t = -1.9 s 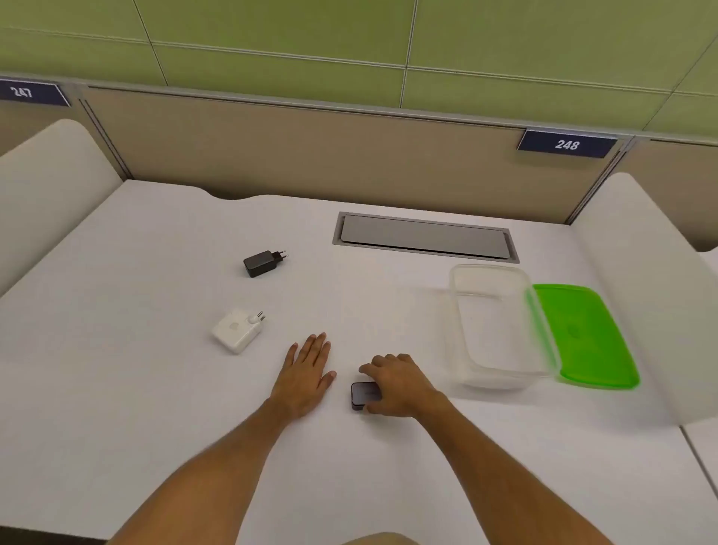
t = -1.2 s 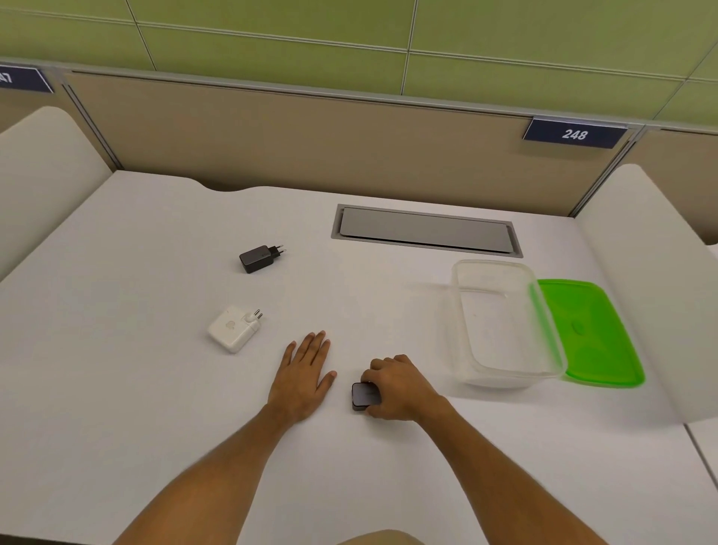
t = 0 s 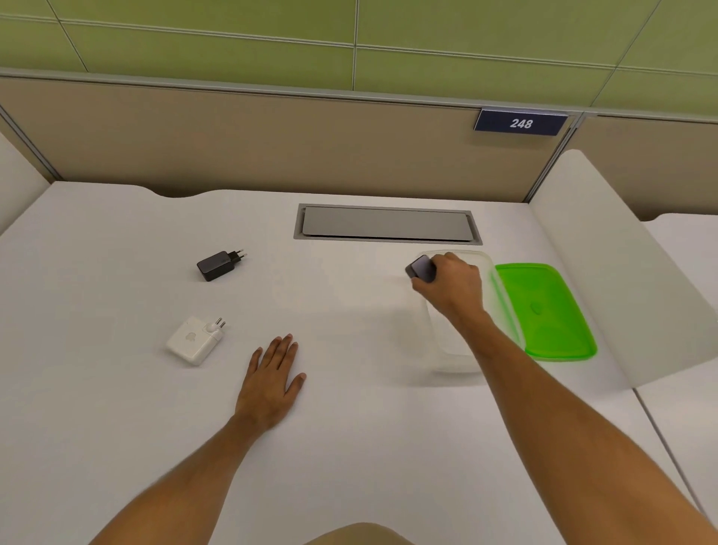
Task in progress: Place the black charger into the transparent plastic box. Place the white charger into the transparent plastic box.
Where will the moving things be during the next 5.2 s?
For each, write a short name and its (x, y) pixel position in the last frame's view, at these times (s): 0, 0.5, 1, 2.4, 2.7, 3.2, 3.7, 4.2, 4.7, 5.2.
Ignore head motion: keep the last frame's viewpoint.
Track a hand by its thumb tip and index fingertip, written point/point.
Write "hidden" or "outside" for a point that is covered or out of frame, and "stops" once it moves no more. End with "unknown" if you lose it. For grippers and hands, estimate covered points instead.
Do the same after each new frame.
black charger: (423, 269) (445, 326) (445, 337) stops
white charger: (194, 339) (194, 339) (194, 339) (194, 339) (187, 350) (186, 348) (242, 301) (364, 246) (458, 292) (464, 317)
left hand: (301, 372)/(291, 341) (299, 372)/(292, 341) (299, 372)/(291, 342) (290, 371)/(277, 362) unknown
right hand: (422, 282)/(434, 283) (444, 325)/(450, 321) (440, 327)/(451, 322) (220, 350)/(189, 323) (207, 355)/(170, 329) (205, 349)/(173, 328) (252, 320)/(236, 280) (372, 273)/(377, 231) (461, 315)/(468, 275) (473, 342)/(467, 301)

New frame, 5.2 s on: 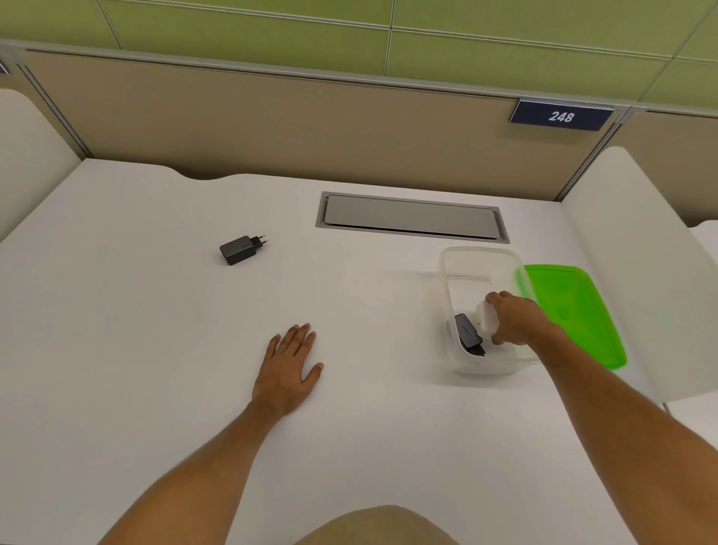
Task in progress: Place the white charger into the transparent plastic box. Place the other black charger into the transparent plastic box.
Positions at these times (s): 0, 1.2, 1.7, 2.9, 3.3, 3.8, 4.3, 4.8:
black charger: (239, 249) (239, 249) (239, 249) (238, 254) (276, 244) (369, 221) (473, 247) (461, 276)
right hand: (495, 343)/(491, 301) (403, 215)/(406, 212) (306, 237)/(305, 233) (254, 261)/(249, 248) (294, 252)/(286, 233) (390, 240)/(383, 213) (483, 268)/(489, 246) (464, 291)/(471, 286)

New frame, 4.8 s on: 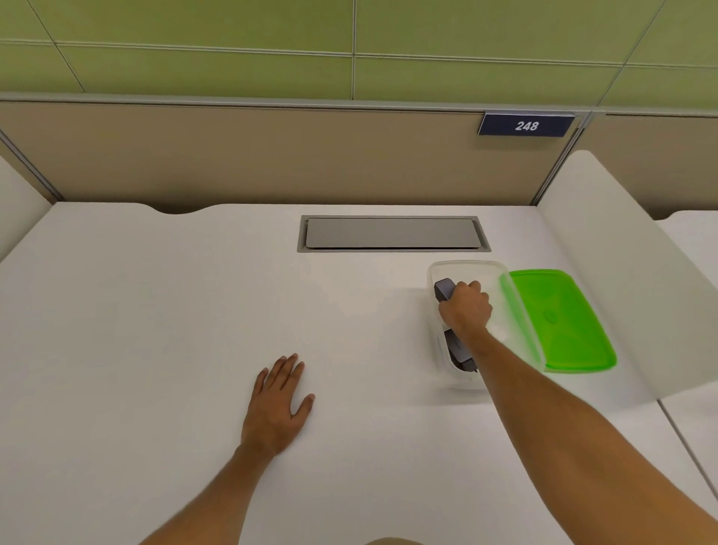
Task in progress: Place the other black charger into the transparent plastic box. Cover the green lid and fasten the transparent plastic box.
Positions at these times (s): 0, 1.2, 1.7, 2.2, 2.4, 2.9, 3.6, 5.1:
green plastic lid: (558, 319) (558, 314) (556, 318) (582, 281) (597, 267) (508, 281) (487, 300) (470, 308)
left hand: (308, 395)/(301, 363) (312, 394)/(300, 361) (321, 386)/(310, 356) (379, 342)/(372, 317) (413, 320)/(405, 300) (442, 259)/(436, 257) (445, 274)/(436, 262) (440, 274)/(433, 257)
right hand: (450, 305)/(457, 299) (539, 343)/(544, 342) (546, 360)/(548, 359) (642, 297)/(635, 298) (673, 280)/(659, 279) (599, 307)/(594, 305) (553, 335)/(547, 337) (525, 336)/(532, 328)

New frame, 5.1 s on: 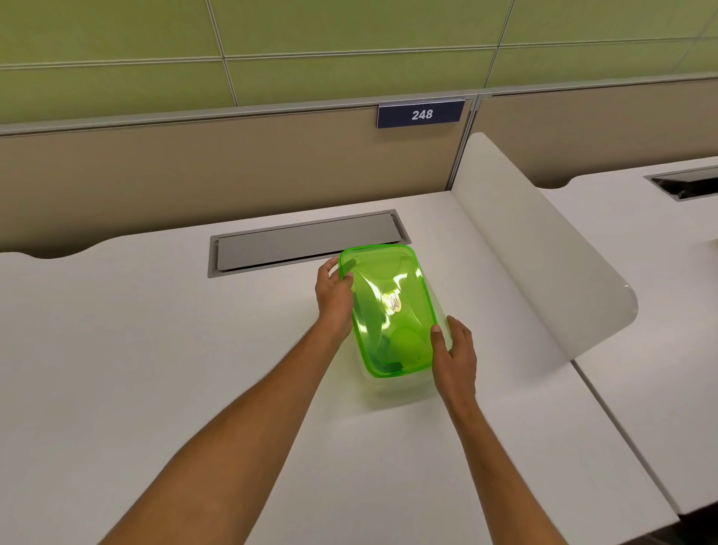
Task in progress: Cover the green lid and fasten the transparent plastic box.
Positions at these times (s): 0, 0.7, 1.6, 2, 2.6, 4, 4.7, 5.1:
transparent plastic box: (397, 335) (397, 335) (398, 326) stops
left hand: (350, 280)/(342, 263) (342, 279)/(338, 260) (345, 261)/(348, 279) (342, 258)/(340, 271) (344, 270)/(338, 287) (360, 332)/(349, 329) (397, 322)/(372, 288) (398, 323)/(373, 290)
right hand: (439, 329)/(448, 318) (436, 297)/(439, 287) (434, 307)/(442, 298) (433, 306)/(440, 296) (444, 302)/(439, 319) (443, 300)/(442, 314) (399, 248)/(408, 254) (402, 253)/(409, 258)

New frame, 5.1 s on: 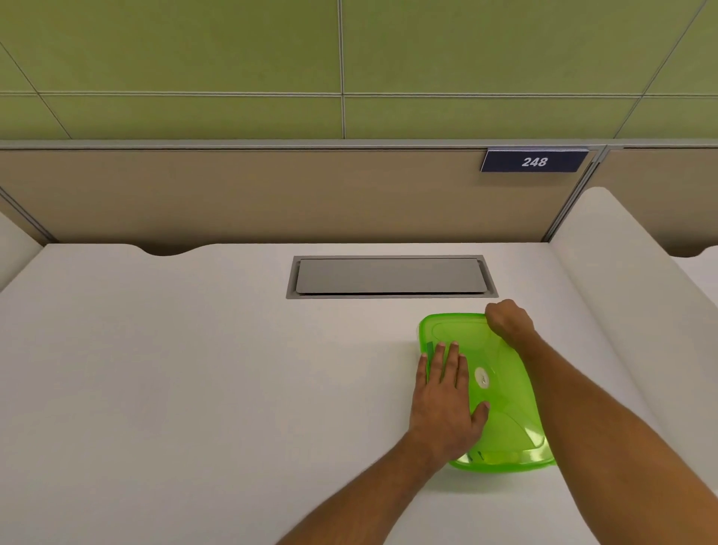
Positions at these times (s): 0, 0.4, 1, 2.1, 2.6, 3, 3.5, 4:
green plastic lid: (482, 383) (483, 384) (480, 387) (479, 388) (480, 390) (463, 391) (406, 353) (377, 345)
transparent plastic box: (482, 397) (483, 397) (480, 400) (479, 400) (480, 403) (462, 405) (403, 368) (377, 359)
left hand: (486, 399)/(459, 352) (471, 362)/(441, 331) (422, 302)/(423, 323) (430, 302)/(426, 330) (431, 328)/(428, 331) (396, 344)/(398, 347) (330, 338)/(336, 349) (309, 359)/(314, 366)
right hand: (493, 312)/(498, 316) (499, 308)/(503, 314) (502, 308)/(504, 316) (525, 333)/(542, 345) (523, 446)/(528, 456) (520, 424)/(513, 427) (480, 335)/(467, 352) (429, 307)/(431, 325)

